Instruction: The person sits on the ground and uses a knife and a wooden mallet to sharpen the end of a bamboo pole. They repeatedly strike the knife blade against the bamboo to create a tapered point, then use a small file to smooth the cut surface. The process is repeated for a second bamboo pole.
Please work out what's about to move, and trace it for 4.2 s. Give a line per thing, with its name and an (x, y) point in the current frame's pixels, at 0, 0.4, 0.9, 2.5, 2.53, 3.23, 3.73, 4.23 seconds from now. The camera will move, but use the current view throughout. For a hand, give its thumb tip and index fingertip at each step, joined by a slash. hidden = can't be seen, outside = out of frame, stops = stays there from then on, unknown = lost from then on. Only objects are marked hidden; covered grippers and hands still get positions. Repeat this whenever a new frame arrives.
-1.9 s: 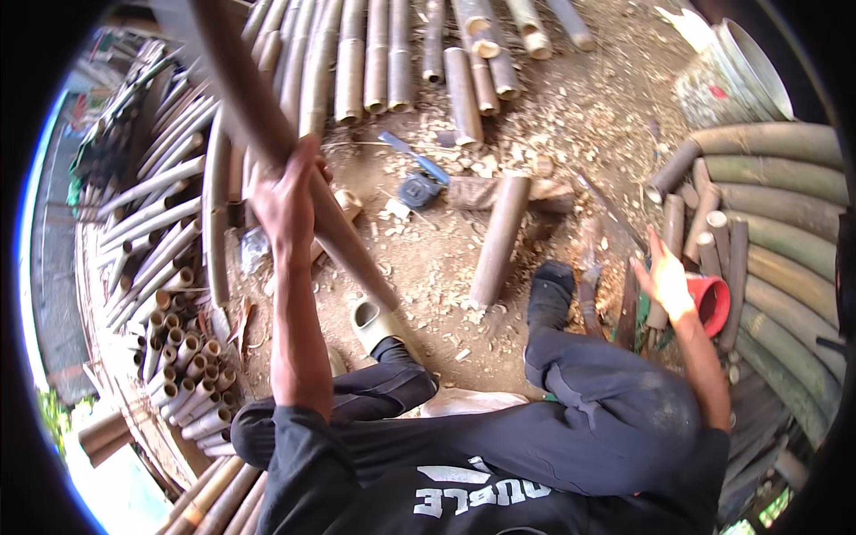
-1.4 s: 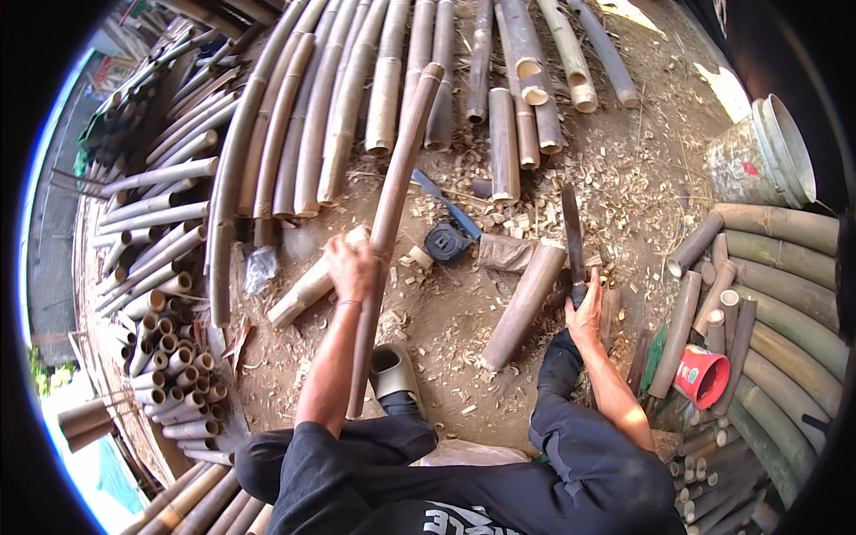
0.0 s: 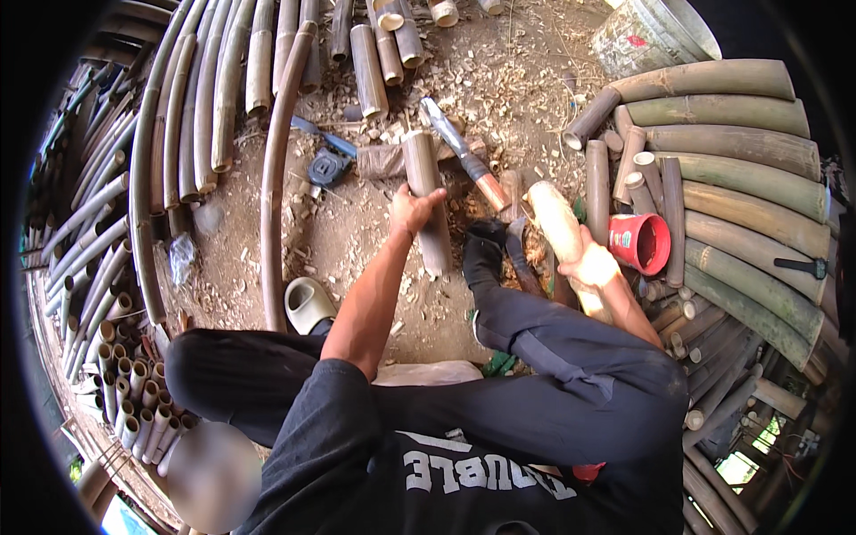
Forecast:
long machete with wooden handle: (464, 154) (464, 154) (464, 154) (464, 154) (464, 154) (464, 154) (473, 152) (400, 145)
thick pale wooden mallet: (567, 243) (558, 241) (564, 243) (545, 247) (552, 251) (541, 265) (548, 238) (548, 238)
left hand: (444, 193)/(414, 188) (421, 187)/(403, 186) (435, 194)/(408, 193) (466, 267)/(463, 259) (464, 268)/(460, 261) (450, 296)/(445, 293) (413, 279)/(409, 277) (415, 183)/(416, 181)
right hand: (563, 270)/(588, 224) (556, 270)/(581, 225) (563, 268)/(584, 222) (535, 271)/(570, 236) (533, 270)/(563, 237) (479, 278)/(477, 269) (485, 197)/(497, 165) (478, 242)/(502, 206)

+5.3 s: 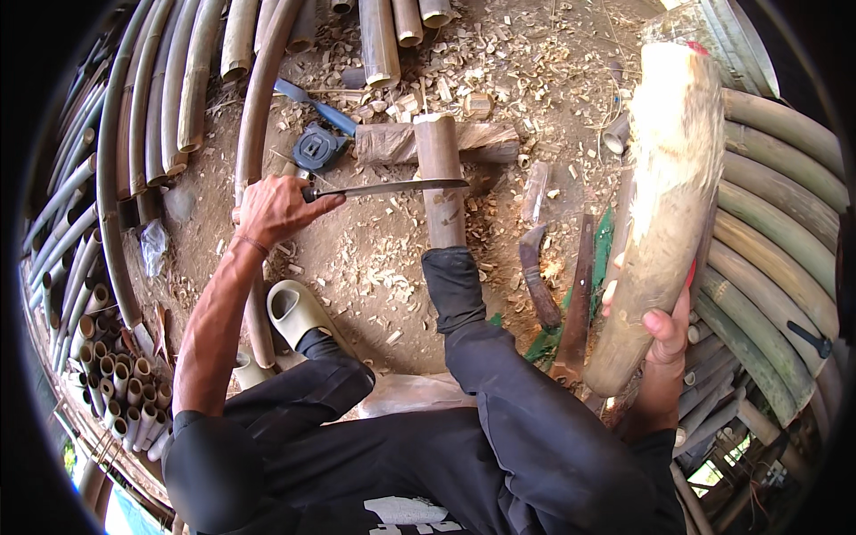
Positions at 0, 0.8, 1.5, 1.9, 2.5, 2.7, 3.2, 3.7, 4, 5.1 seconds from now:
long machete with wooden handle: (350, 191) (350, 191) (356, 193) (357, 167) (367, 251) (365, 251) (365, 249) (364, 238) (363, 235) (365, 220)
thick pale wooden mallet: (661, 214) (683, 124) (500, 120) (529, 153) (600, 162) (592, 164) (550, 161) (470, 369) (457, 317) (478, 368)
left hand: (340, 204)/(294, 209) (341, 201)/(288, 216) (344, 205)/(295, 214) (348, 179)/(300, 178) (335, 267)/(328, 256) (333, 269)/(327, 259) (330, 266)/(325, 256) (329, 249)/(321, 246) (327, 248)/(321, 245) (327, 229)/(323, 226)
right hand: (648, 314)/(640, 241) (587, 156)/(639, 100) (518, 201)/(556, 129) (532, 223)/(577, 154) (574, 242)/(609, 180) (574, 245)/(607, 175) (545, 266)/(580, 177) (519, 310)/(479, 296) (526, 316)/(476, 276) (523, 313)/(483, 282)

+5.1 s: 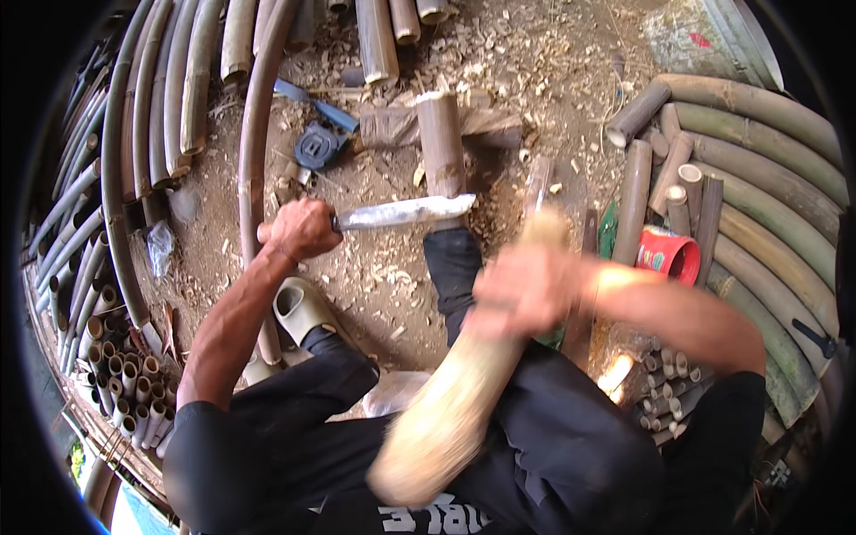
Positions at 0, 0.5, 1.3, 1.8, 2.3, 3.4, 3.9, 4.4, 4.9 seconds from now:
long machete with wooden handle: (366, 217) (364, 215) (367, 202) (365, 144) (361, 149) (358, 153) (356, 210) (350, 193) (355, 199)
thick pale wooden mallet: (477, 364) (505, 227) (478, 270) (620, 178) (605, 137) (525, 83) (577, 73) (467, 130) (488, 195)
left hand: (329, 226)/(325, 223) (327, 221)/(320, 220) (343, 216)/(324, 200) (342, 159)/(305, 166) (341, 162)/(307, 165) (342, 167)/(305, 174) (332, 214)/(320, 193) (327, 214)/(315, 200) (325, 208)/(320, 199)
right hand: (523, 308)/(481, 278) (536, 270)/(503, 215) (538, 296)/(522, 218) (614, 284)/(614, 218) (602, 231)/(604, 161) (517, 144)/(553, 71) (537, 123)/(592, 50) (522, 210)/(534, 117) (525, 208)/(488, 182)

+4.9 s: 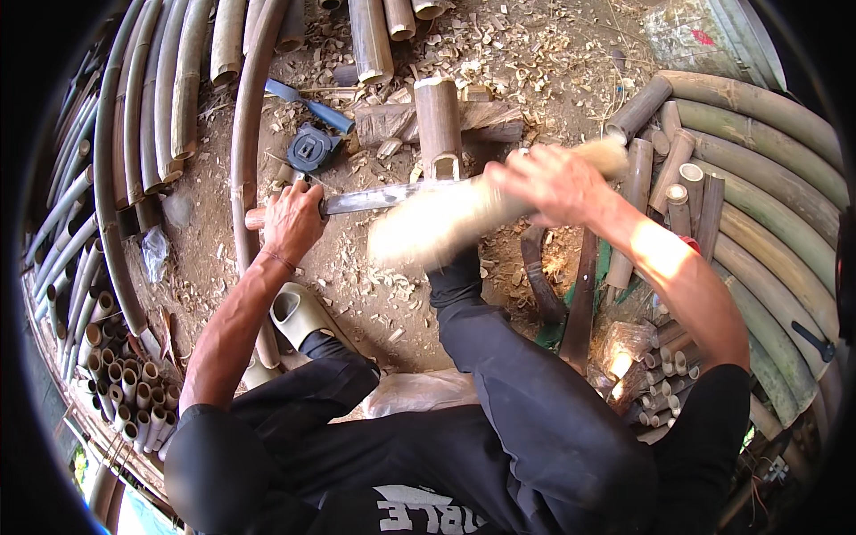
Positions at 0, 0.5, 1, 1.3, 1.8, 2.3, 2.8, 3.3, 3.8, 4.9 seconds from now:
long machete with wooden handle: (352, 202) (357, 189) (357, 158) (334, 205) (225, 218) (233, 246) stops
thick pale wooden mallet: (488, 201) (473, 256) (523, 118) (537, 162) (453, 335) (406, 346) (422, 325) stops
curved carving knife with dark handle: (536, 274) (536, 274) (536, 274) (536, 274) (536, 274) (532, 274) (538, 266) (534, 256) (529, 247) (502, 222)
left hand: (321, 210)/(316, 202) (332, 193)/(317, 188) (338, 169)/(300, 179) (320, 202)/(301, 197) (244, 215)/(238, 230) (347, 226)/(324, 201) (415, 338)/(404, 297) (444, 199)/(420, 191) (460, 205)/(433, 194) (475, 216)/(513, 234)
right hand: (526, 211)/(488, 186) (530, 268)/(493, 207) (526, 207)/(563, 126) (545, 236)/(578, 168) (548, 348)/(570, 315) (531, 287)/(553, 262) (522, 295)/(539, 278) (530, 277)/(544, 256) (526, 270)/(540, 248) (517, 234)/(502, 209)

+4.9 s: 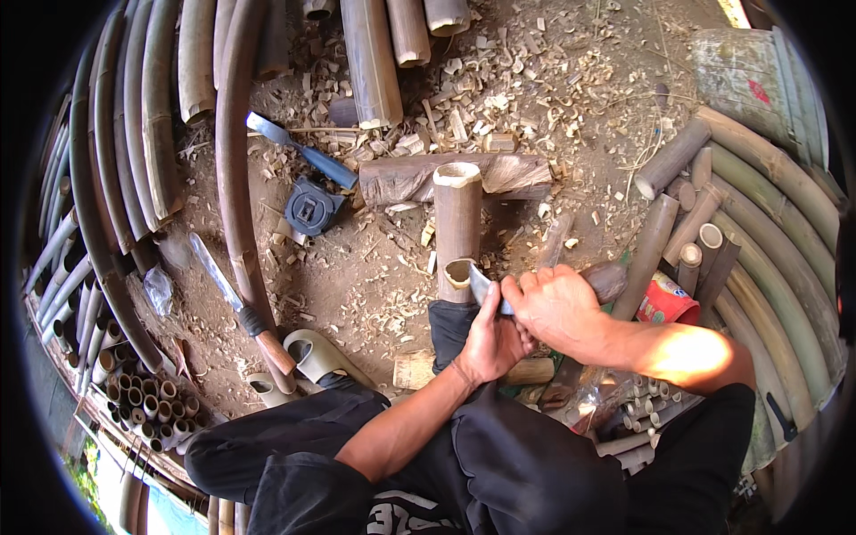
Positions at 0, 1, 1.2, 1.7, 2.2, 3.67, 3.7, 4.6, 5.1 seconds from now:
curved carving knife with dark handle: (515, 297) (509, 290) (529, 226) (501, 290) (496, 303) (464, 270) (451, 290) (433, 333) (419, 320)
left hand: (489, 284)/(525, 309) (469, 277)/(496, 276) (453, 270)/(482, 268) (465, 276)/(490, 285) (490, 382)/(482, 324) (427, 309)/(417, 308) (411, 317)/(405, 312) (406, 359)/(405, 338) (379, 331)/(382, 315)
right hand: (528, 311)/(517, 283) (504, 307)/(494, 282) (484, 287)/(490, 286) (499, 309)/(499, 296) (482, 307)/(480, 311) (465, 278)/(432, 281) (457, 287)/(427, 290) (448, 308)/(435, 317) (436, 310)/(415, 309)

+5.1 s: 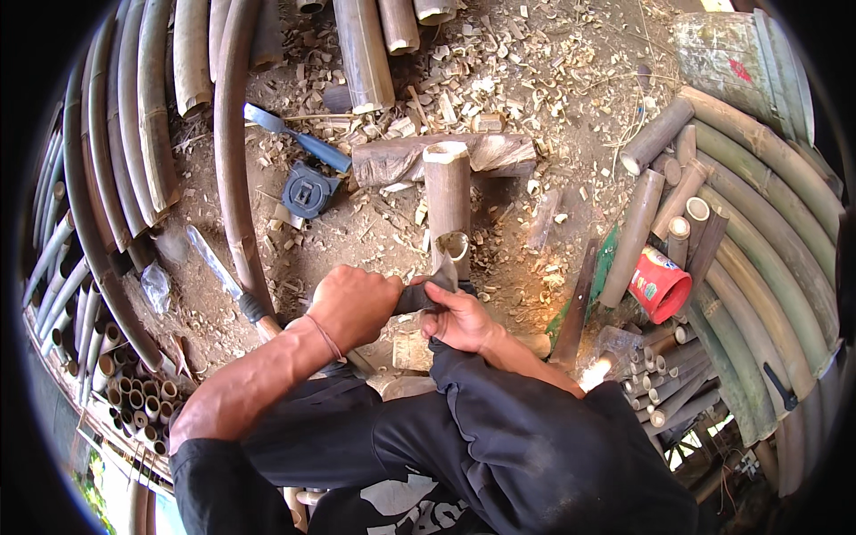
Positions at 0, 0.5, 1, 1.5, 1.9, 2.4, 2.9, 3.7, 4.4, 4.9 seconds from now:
curved carving knife with dark handle: (416, 296) (462, 296) (439, 257) (441, 293) (501, 286) (527, 213) (488, 263) (476, 298) (503, 288) (487, 294)
left hand: (377, 308)/(379, 292) (465, 339)/(447, 317) (416, 267)/(404, 263) (442, 339)/(406, 314) (499, 256)/(489, 289) (450, 235)/(473, 232) (474, 245)/(492, 251) (474, 277)/(476, 294) (484, 269)/(506, 262) (474, 269)/(492, 267)
right hand: (432, 284)/(411, 285) (457, 279)/(453, 294) (460, 250)/(439, 244) (450, 293)/(432, 286) (497, 301)/(500, 276) (479, 261)/(485, 259) (499, 272)/(501, 260) (475, 305)/(473, 286) (514, 296)/(506, 271) (492, 310)/(494, 283)

